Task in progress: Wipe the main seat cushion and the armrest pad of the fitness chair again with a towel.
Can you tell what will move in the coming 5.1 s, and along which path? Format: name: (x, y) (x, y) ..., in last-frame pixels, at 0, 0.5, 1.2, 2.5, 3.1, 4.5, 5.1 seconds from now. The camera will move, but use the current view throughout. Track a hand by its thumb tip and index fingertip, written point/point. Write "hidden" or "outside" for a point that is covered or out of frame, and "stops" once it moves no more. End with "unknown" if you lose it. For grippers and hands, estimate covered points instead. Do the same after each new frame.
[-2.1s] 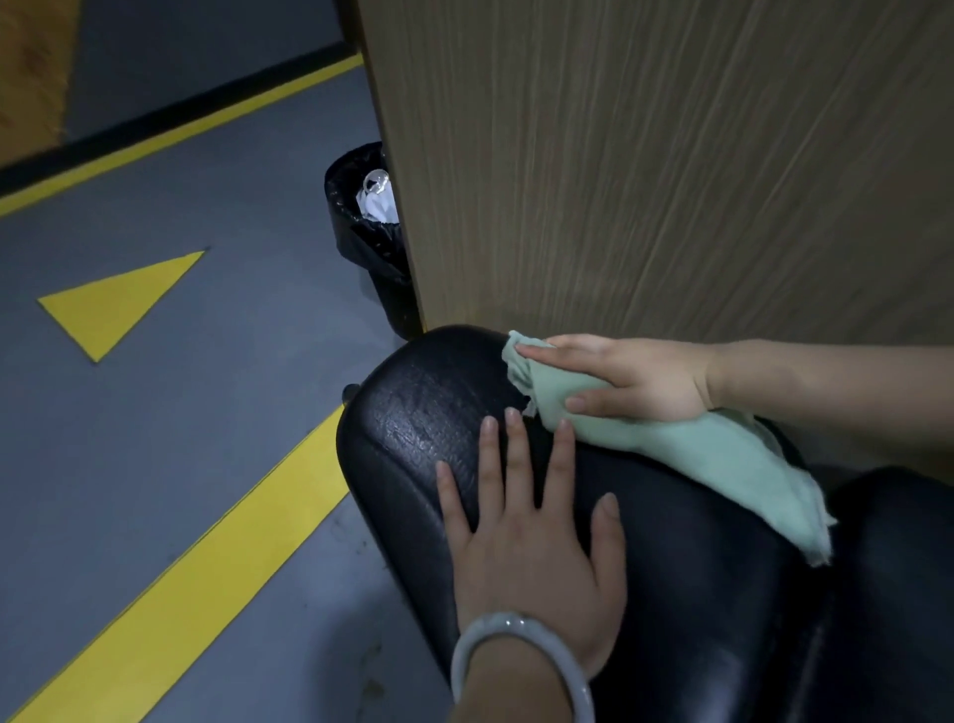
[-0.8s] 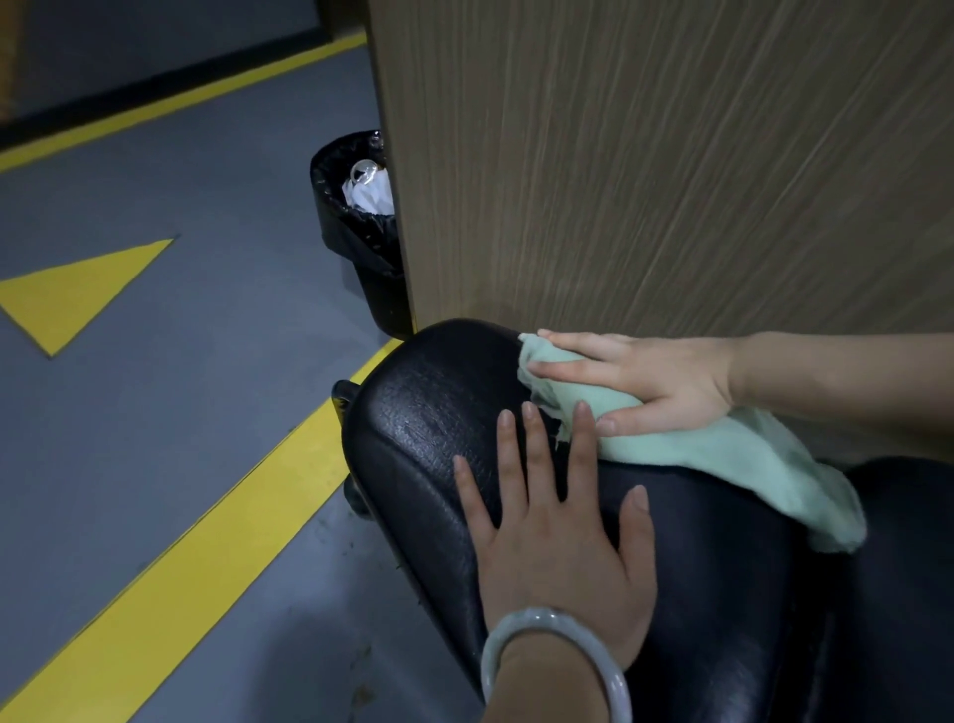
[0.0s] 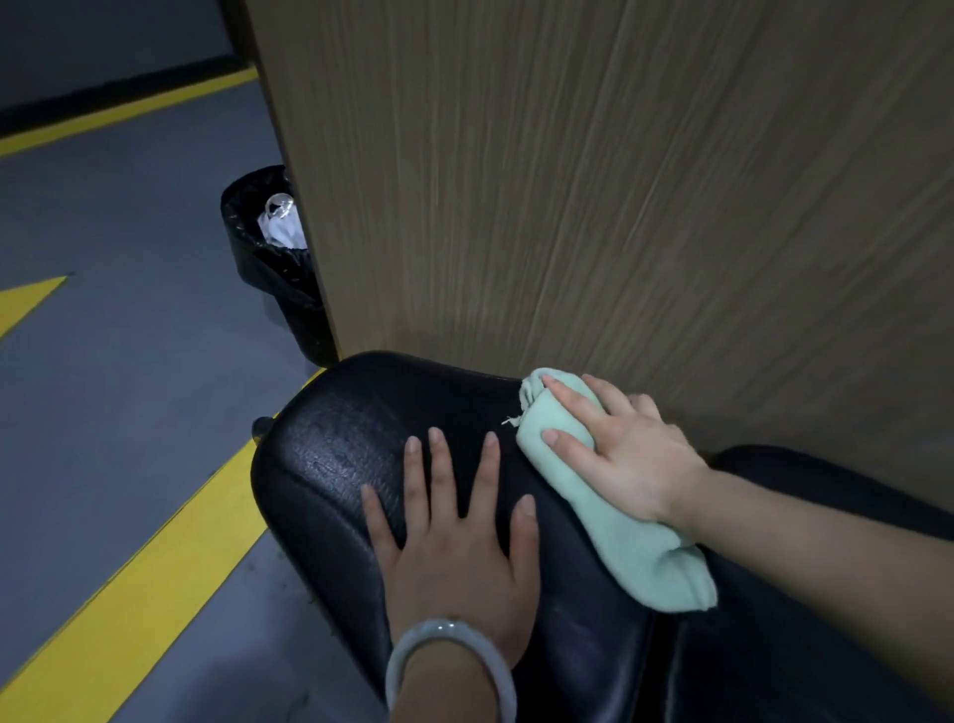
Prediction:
light green towel: (604, 504) (593, 613) outside (910, 624) (888, 596) (887, 559) (894, 550)
left hand: (512, 488)/(485, 453) (518, 508)/(480, 421) (666, 646)/(598, 538) outside/(751, 618) outside/(758, 618) outside/(757, 613) outside/(761, 614)
right hand: (547, 433)/(544, 374) (541, 526)/(574, 441) (793, 700)/(744, 540) (790, 590)/(706, 513) (778, 558)/(701, 487) (772, 533)/(685, 467) (776, 522)/(706, 461)

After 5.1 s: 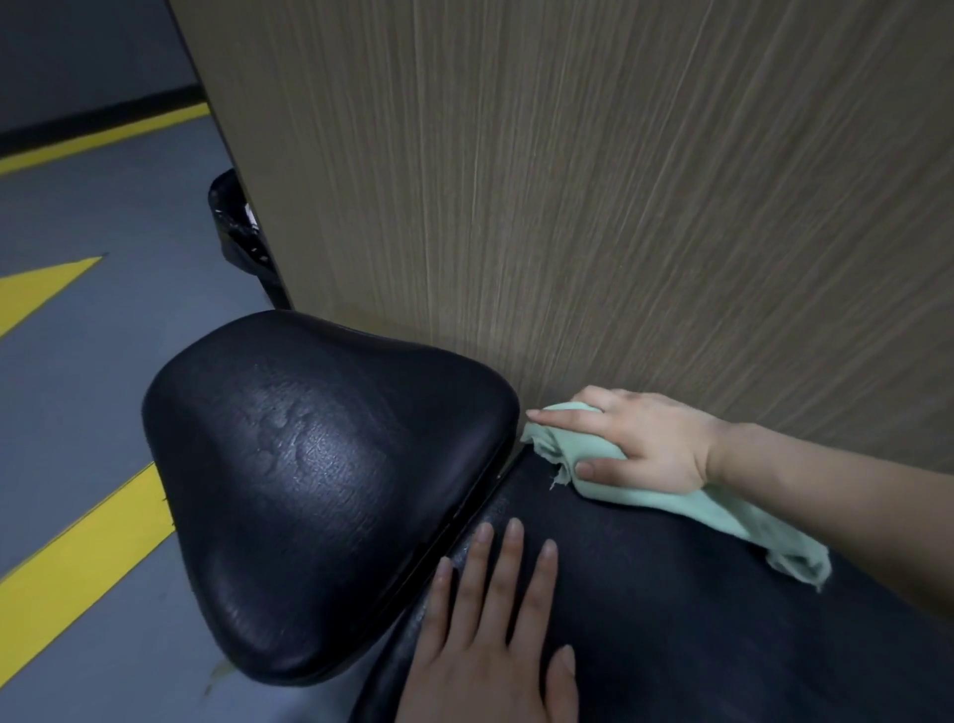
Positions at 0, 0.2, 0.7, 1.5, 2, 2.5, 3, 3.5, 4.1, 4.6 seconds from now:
light green towel: (671, 498) (661, 512) (642, 509) (694, 521) (693, 540) (744, 600) (735, 541) (834, 605) (822, 597) (741, 537)
left hand: (565, 673)/(543, 547) (564, 669)/(540, 546) (564, 668)/(539, 544) (559, 664)/(539, 540) (560, 635)/(531, 535) (681, 611)/(636, 509) (689, 602)/(638, 510) (688, 604)/(636, 512) (697, 598)/(639, 512) (702, 600)/(644, 504)
right hand: (574, 467)/(525, 411) (560, 482)/(511, 416) (542, 483)/(489, 422) (585, 455)/(559, 386) (592, 443)/(580, 380) (653, 470)/(646, 407) (626, 458)/(607, 393) (713, 499)/(689, 426) (715, 498)/(686, 424) (643, 452)/(608, 398)

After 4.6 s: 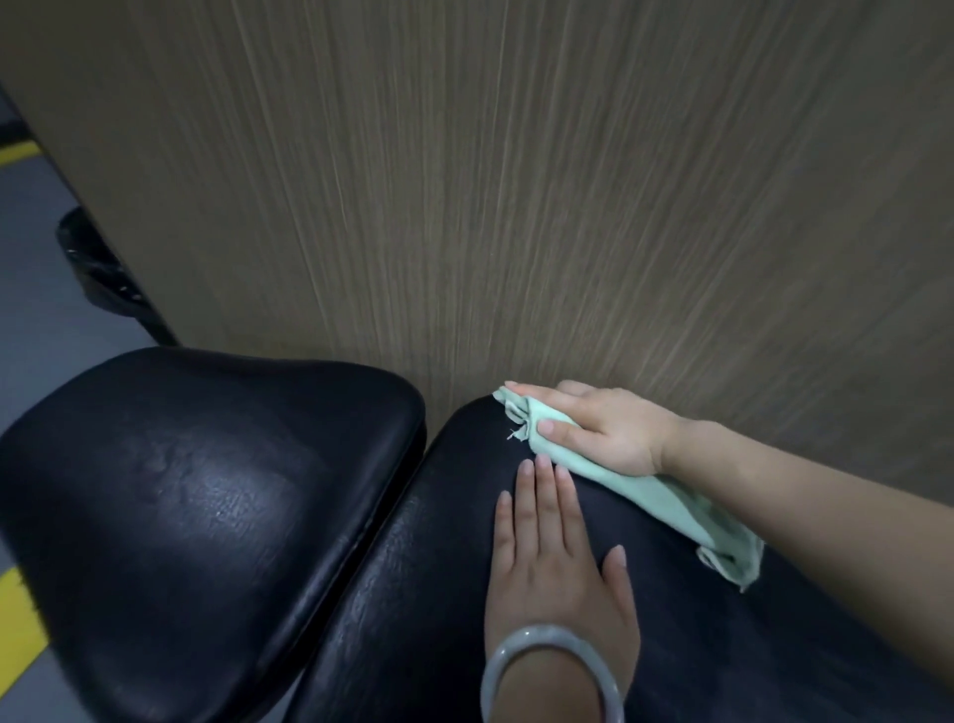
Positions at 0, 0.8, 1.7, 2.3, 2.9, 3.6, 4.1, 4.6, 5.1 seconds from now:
light green towel: (632, 484) (615, 471) (607, 471) (650, 494) (699, 518) (688, 518) stops
left hand: (607, 549)/(548, 473) (599, 547)/(537, 478) (598, 545)/(540, 476) (599, 547)/(540, 473) (598, 546)/(540, 474) (602, 530)/(541, 475) (597, 535)/(539, 472) (599, 536)/(541, 473) (604, 526)/(538, 473)
right hand: (538, 425)/(503, 381) (516, 416)/(483, 377) (511, 417)/(477, 383) (550, 436)/(518, 384) (599, 461)/(557, 395) (584, 455)/(553, 394) stops

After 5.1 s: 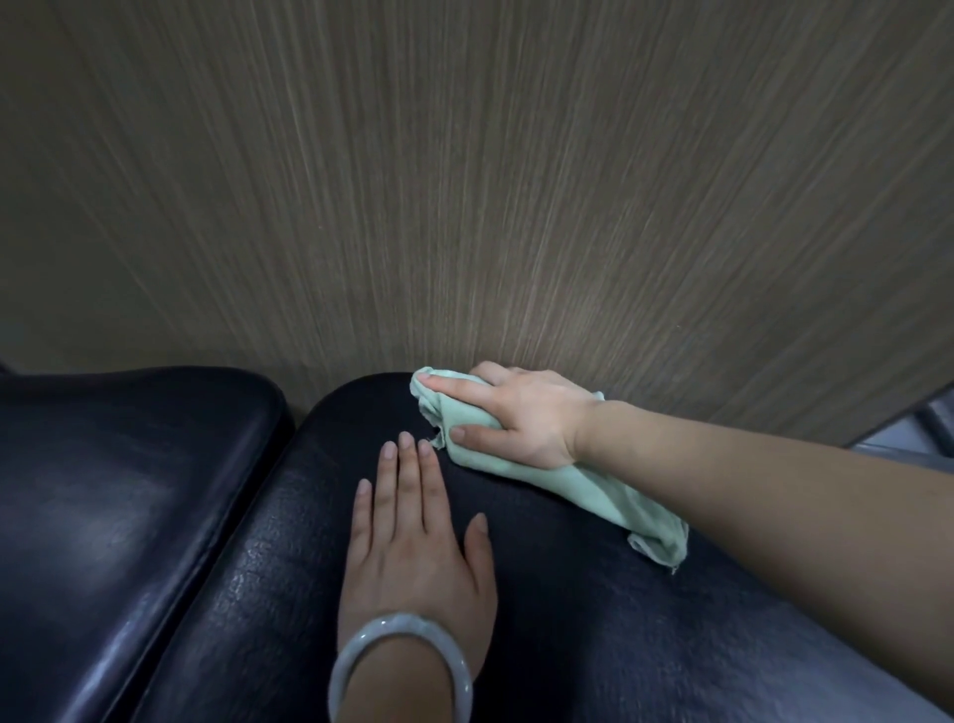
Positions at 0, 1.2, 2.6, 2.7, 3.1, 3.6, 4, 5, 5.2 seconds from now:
light green towel: (552, 476) (531, 462) (601, 481) (619, 493) (714, 527) (627, 492) (693, 507) (639, 506) (696, 546)
left hand: (467, 498)/(409, 453) (466, 510)/(411, 453) (570, 550)/(504, 489) (568, 549)/(504, 486) (566, 555)/(504, 486) (571, 539)/(505, 486) (566, 559)/(505, 486) (573, 556)/(507, 490) (575, 558)/(511, 493)
right hand: (449, 425)/(418, 367) (435, 421)/(401, 366) (503, 421)/(474, 368) (523, 429)/(493, 376) (603, 467)/(556, 398) (525, 448)/(491, 383) (579, 470)/(545, 390) (537, 437)/(514, 373) (597, 473)/(568, 393)

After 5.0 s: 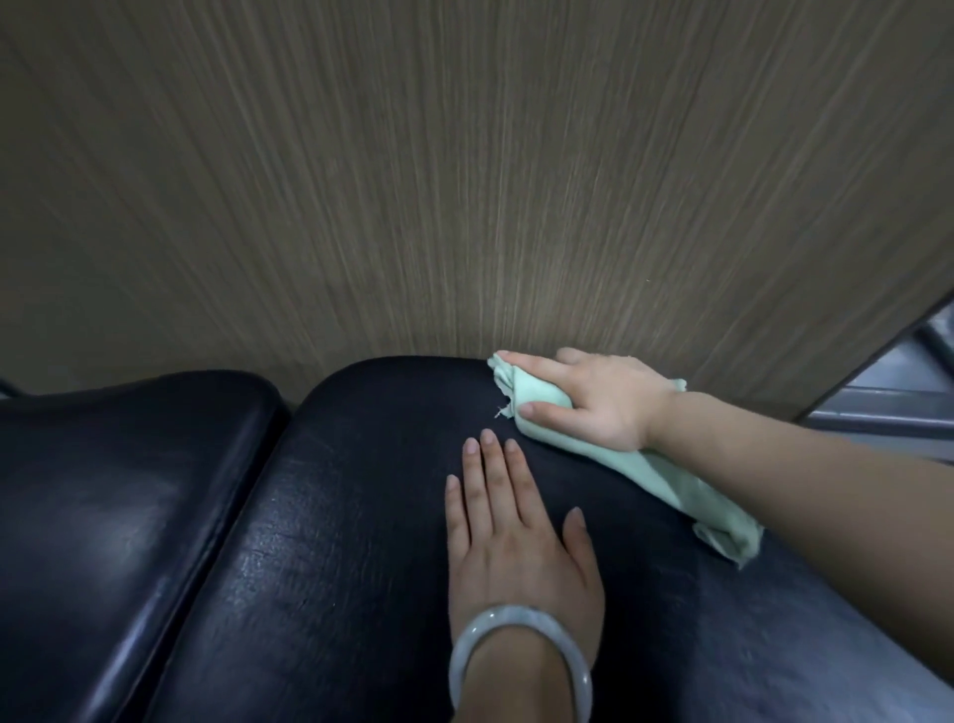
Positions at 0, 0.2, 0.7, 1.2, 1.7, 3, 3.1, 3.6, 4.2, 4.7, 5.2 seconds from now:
light green towel: (623, 459) (677, 489) (680, 467) (750, 482) (673, 470) (732, 483) (691, 469) (781, 485) (785, 497) (670, 458) (811, 503)
left hand: (560, 511)/(495, 457) (561, 513)/(498, 459) (566, 510)/(505, 454) (565, 508)/(509, 454) (564, 507)/(508, 453) (563, 506)/(509, 449) stops
right hand: (518, 403)/(493, 345) (576, 429)/(545, 357) (559, 425)/(525, 359) (622, 437)/(578, 365) (564, 414)/(535, 353) (613, 439)/(564, 368) (579, 431)/(538, 364) (658, 456)/(614, 379) (661, 458)/(613, 382) (559, 416)/(523, 354) (683, 462)/(633, 385)

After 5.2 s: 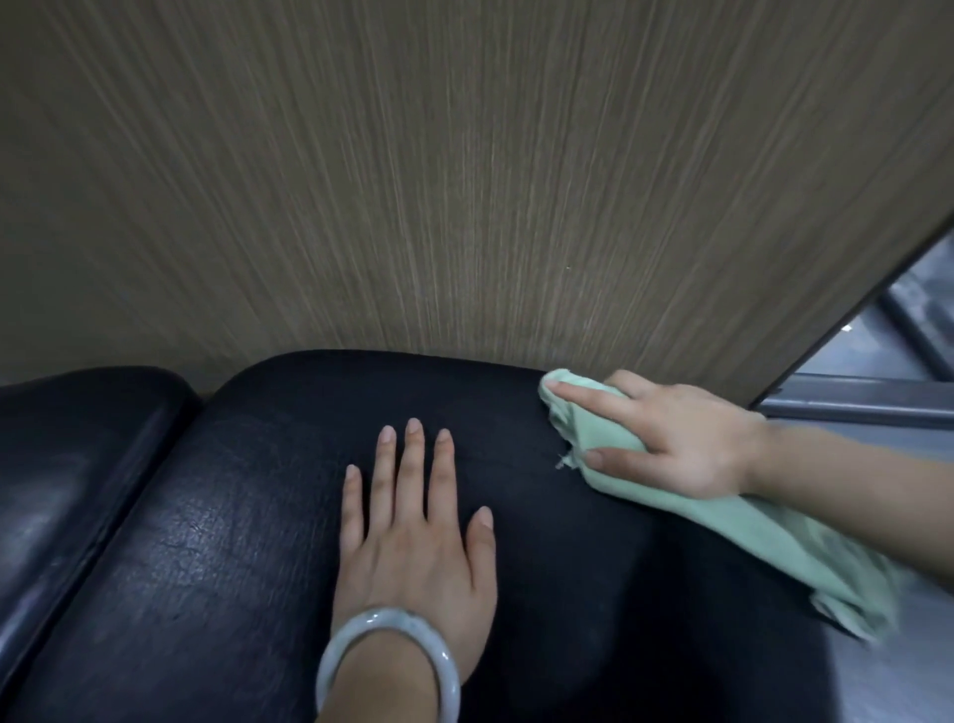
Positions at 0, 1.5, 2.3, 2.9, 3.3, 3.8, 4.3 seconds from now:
light green towel: (713, 507) (820, 572) (907, 601) (919, 584) (822, 545) (878, 558) outside
left hand: (468, 506)/(429, 445) (599, 523)/(513, 485) (599, 526)/(525, 462) (600, 527)/(529, 461) (620, 520)/(544, 469) (726, 583)/(636, 498) (725, 581)/(635, 496)
right hand: (587, 462)/(545, 380) (692, 508)/(636, 420) (762, 532)/(698, 434) (782, 535)/(708, 447) (691, 503)/(642, 410) (729, 515)/(668, 423) (856, 551)/(770, 463)

